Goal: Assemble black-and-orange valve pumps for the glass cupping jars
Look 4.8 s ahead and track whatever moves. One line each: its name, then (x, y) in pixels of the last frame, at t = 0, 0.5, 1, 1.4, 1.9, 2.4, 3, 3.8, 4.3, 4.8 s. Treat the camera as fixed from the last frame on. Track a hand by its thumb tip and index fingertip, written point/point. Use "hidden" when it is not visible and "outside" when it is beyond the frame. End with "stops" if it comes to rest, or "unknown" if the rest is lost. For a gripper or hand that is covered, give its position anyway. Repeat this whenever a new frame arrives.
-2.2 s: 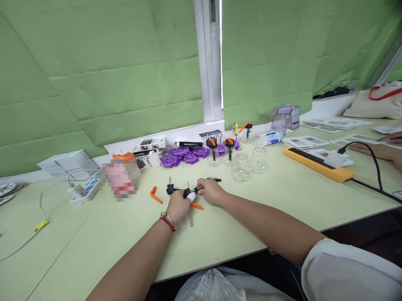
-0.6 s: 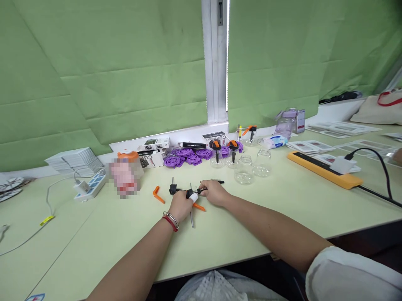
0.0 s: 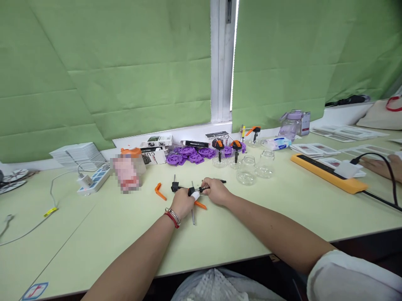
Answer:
black-and-orange pump head: (193, 194) (193, 194) (193, 193) (195, 192) (195, 193) (190, 193) (197, 193) (214, 192) stops
black plastic tube: (203, 189) (203, 189) (202, 189) (202, 189) (202, 189) (202, 191) (213, 187) (219, 184) stops
left hand: (196, 195)/(192, 199) (197, 195)/(193, 200) (196, 194)/(193, 199) (196, 194)/(192, 201) (195, 194)/(192, 201) (193, 194)/(189, 199) (193, 192)/(189, 191) (203, 189)/(205, 192) (203, 180)/(204, 183) (214, 174)/(216, 177)
right hand: (204, 192)/(201, 188) (204, 192)/(201, 189) (204, 192)/(200, 185) (203, 192)/(200, 187) (202, 193)/(201, 189) (204, 193)/(204, 191) (215, 191)/(216, 189) (220, 188)/(219, 187) (219, 190)/(216, 186) (222, 178)/(218, 173)

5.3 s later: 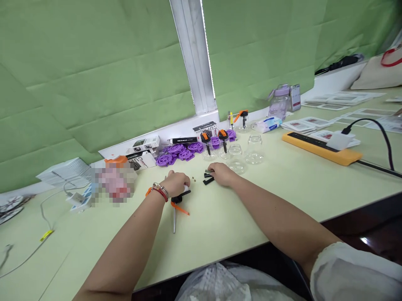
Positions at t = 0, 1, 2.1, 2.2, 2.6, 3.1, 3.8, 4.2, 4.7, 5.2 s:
black-and-orange pump head: (177, 201) (177, 201) (177, 201) (177, 201) (177, 201) (177, 201) (163, 204) (163, 205) (159, 215) (131, 207)
left hand: (181, 187)/(187, 190) (185, 185)/(191, 186) (198, 174)/(201, 177) (203, 171)/(206, 174) (206, 172)/(208, 174) (186, 167)/(188, 169) (179, 205)/(178, 199) (180, 204)/(181, 199) (176, 211)/(185, 203) (157, 200)/(165, 194)
right hand: (211, 174)/(208, 172) (213, 171)/(209, 169) (217, 172)/(210, 167) (217, 172)/(211, 168) (217, 172)/(211, 169) (218, 174)/(211, 169) (187, 201)/(188, 200) (188, 201)/(187, 192) (185, 192)/(189, 194) (165, 177)/(167, 181)

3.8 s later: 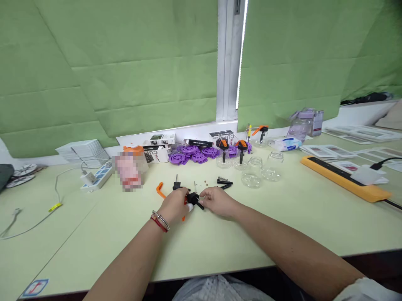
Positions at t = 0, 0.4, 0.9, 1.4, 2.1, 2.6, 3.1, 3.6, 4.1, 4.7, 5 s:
black-and-orange pump head: (192, 199) (193, 199) (190, 209) (159, 196) (151, 185) (150, 180) (163, 170) (148, 191) (156, 195) (154, 196) (146, 199)
black pump cap with stem: (177, 186) (177, 186) (177, 186) (177, 186) (177, 186) (177, 186) (177, 186) (177, 186) (177, 185) (171, 188) (169, 188)
left hand: (190, 205)/(189, 199) (192, 204)/(194, 199) (190, 210)/(199, 204) (174, 194)/(182, 190) (168, 185)/(174, 173) (163, 181)/(162, 172) (161, 182)/(163, 174) (152, 188)/(153, 190) (159, 186)/(156, 187) stops
right hand: (200, 202)/(199, 202) (201, 203)/(200, 193) (199, 193)/(203, 195) (182, 174)/(184, 178) (189, 173)/(191, 180) (193, 188)/(192, 192) (185, 172)/(185, 172) (176, 186)/(172, 186) (177, 196)/(173, 191) (183, 192)/(174, 181) (214, 150)/(214, 137)

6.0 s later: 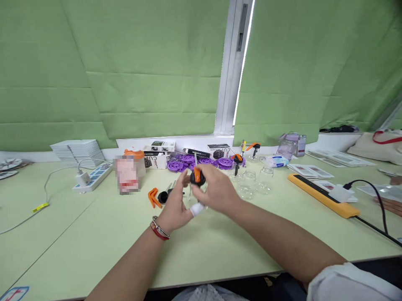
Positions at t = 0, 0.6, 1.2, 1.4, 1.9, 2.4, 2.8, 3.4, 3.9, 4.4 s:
black-and-orange pump head: (198, 177) (186, 197) (185, 198) (185, 197) (183, 196) (180, 196) (175, 191) (178, 195) (180, 195) (188, 200)
clear glass jar: (196, 198) (185, 236) (186, 230) (184, 230) (182, 228) (181, 226) (181, 219) (200, 207) (202, 205) (203, 216)
left hand: (199, 205)/(189, 171) (189, 206)/(198, 192) (189, 195)/(195, 191) (189, 195)/(195, 190) (188, 195)/(193, 190) (185, 193)/(190, 189) (175, 184)/(183, 185) (179, 183)/(182, 191) (180, 184)/(182, 194) (190, 192)/(187, 200)
right hand: (195, 186)/(193, 171) (209, 179)/(213, 192) (207, 189)/(210, 190) (207, 187)/(211, 192) (207, 186)/(210, 193) (209, 190)/(208, 191) (206, 197)/(204, 199) (204, 193)/(200, 198) (208, 195)/(201, 194) (201, 221)/(199, 198)

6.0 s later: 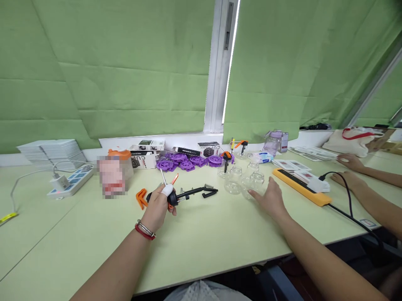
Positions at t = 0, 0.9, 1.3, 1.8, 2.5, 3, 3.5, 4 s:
black-and-orange pump head: (172, 197) (185, 199) stops
left hand: (173, 185)/(176, 193) (188, 204)/(187, 193) (187, 202)/(185, 206) stops

